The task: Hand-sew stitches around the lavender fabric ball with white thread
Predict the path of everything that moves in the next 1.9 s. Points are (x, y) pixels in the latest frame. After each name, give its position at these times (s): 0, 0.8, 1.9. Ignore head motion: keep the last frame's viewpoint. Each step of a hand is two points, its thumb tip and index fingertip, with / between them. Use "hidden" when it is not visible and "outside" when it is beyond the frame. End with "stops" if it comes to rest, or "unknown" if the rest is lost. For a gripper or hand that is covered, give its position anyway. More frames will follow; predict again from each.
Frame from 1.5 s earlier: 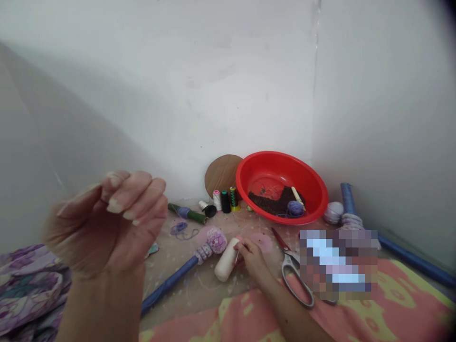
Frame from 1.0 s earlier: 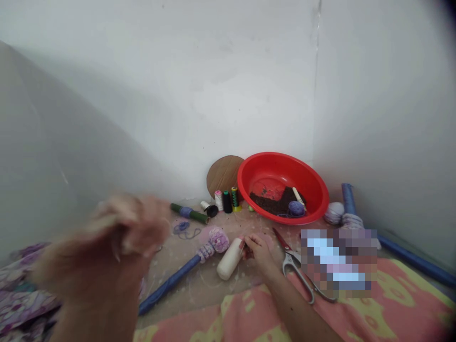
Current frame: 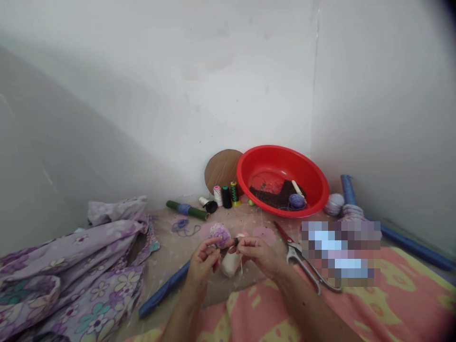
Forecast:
left hand: (221, 250)/(221, 240) (222, 250)/(221, 240) (236, 262)/(234, 267)

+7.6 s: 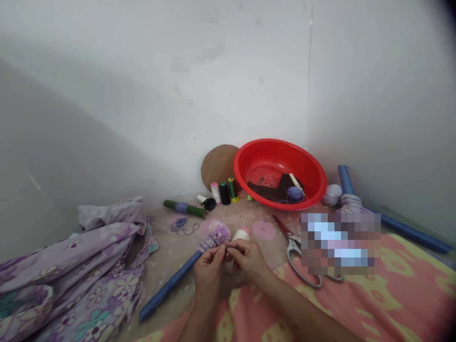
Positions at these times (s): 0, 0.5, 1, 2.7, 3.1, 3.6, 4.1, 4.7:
sewing needle with white thread: (227, 249) (226, 249) (226, 249) hidden (227, 263) hidden hidden hidden
small blue needle threader: hidden hidden hidden (239, 267) (232, 278) (214, 277) (205, 274) (229, 256)
right hand: (228, 249)/(224, 250) (229, 250)/(222, 251) (228, 251)/(220, 250) (234, 240)/(235, 249) (254, 221)/(253, 225) (266, 214)/(265, 218) (265, 217)/(264, 219) (237, 237)/(236, 250)

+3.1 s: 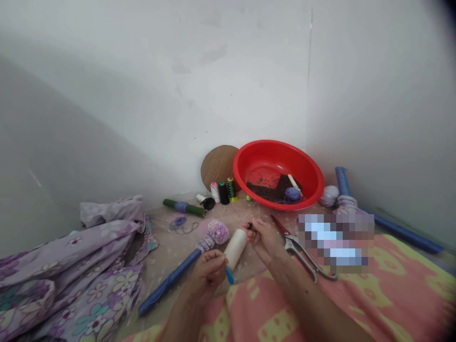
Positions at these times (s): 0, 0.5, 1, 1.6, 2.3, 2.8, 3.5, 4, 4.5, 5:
sewing needle with white thread: (225, 260) hidden hidden hidden hidden hidden (233, 250) (230, 267) (217, 255) (208, 250)
small blue needle threader: (229, 275) (212, 273) (203, 270) (227, 253) hidden hidden hidden hidden hidden hidden
left hand: (224, 257)/(222, 266) (208, 257)/(206, 269) (201, 254)/(200, 264) (218, 246)/(218, 252) (210, 243)/(213, 244) (228, 257)/(228, 260) (238, 252)/(240, 253) (234, 255)/(233, 261) (221, 247)/(221, 249) (209, 244)/(210, 246)
right hand: (252, 220)/(251, 224) (263, 213)/(263, 217) (263, 216)/(262, 219) (234, 235)/(233, 248) (229, 247)/(231, 254) (234, 239)/(237, 246) (236, 244)/(238, 250) (232, 248)/(235, 253) (263, 216)/(262, 222) (277, 214)/(277, 217)

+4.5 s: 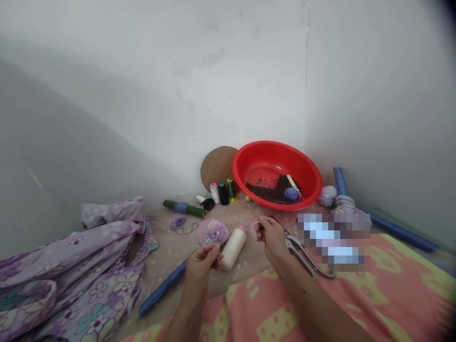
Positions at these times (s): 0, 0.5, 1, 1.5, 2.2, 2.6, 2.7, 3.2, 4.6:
sewing needle with white thread: (217, 255) (208, 250) (209, 260) (212, 267) (185, 269) (177, 268) (175, 268) (182, 268) (201, 264)
left hand: (220, 246)/(221, 249) (209, 244)/(210, 246) (211, 249)/(211, 259) (216, 261)/(214, 272) (194, 256)/(190, 267) (186, 256)/(182, 266) (184, 255)/(180, 265) (191, 255)/(188, 266) (207, 252)/(208, 262)
right hand: (262, 216)/(261, 222) (275, 214)/(276, 217) (271, 216)/(273, 219) (267, 218)/(270, 220) (276, 213)/(276, 217) (279, 211)/(277, 214) (286, 210)/(283, 212) (261, 220)/(259, 220) (225, 256)/(218, 249)

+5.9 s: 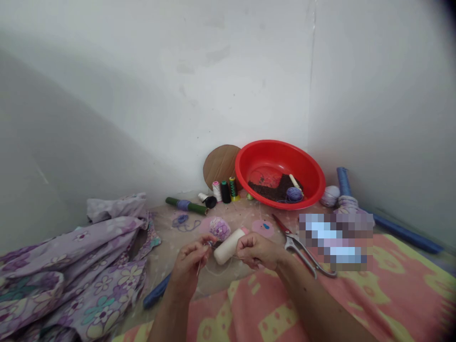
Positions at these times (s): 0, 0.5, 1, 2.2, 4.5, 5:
sewing needle with white thread: (200, 263) (200, 264) (199, 263) (220, 260) (56, 249) (115, 238)
left hand: (208, 249)/(204, 264) (209, 250)/(204, 265) (209, 248)/(206, 262) (224, 253)/(220, 265) (79, 222)/(70, 242) (145, 219)/(135, 235)
right hand: (239, 255)/(242, 258) (239, 258)/(242, 260) (241, 245)/(240, 263) (258, 214)/(257, 222) (255, 216)/(254, 222) (246, 183)/(247, 192)

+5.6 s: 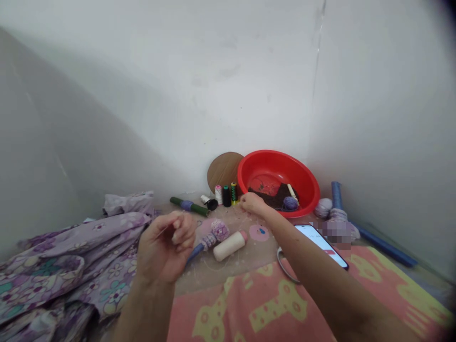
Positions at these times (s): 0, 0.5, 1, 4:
sewing needle with white thread: (161, 231) (200, 226) (223, 224) (292, 147)
left hand: (178, 220)/(173, 230) (213, 217)/(213, 220) (219, 220)/(222, 216) unknown
right hand: (239, 206)/(241, 208) (229, 223)/(222, 212) (222, 225)/(216, 226) (289, 151)/(281, 152)

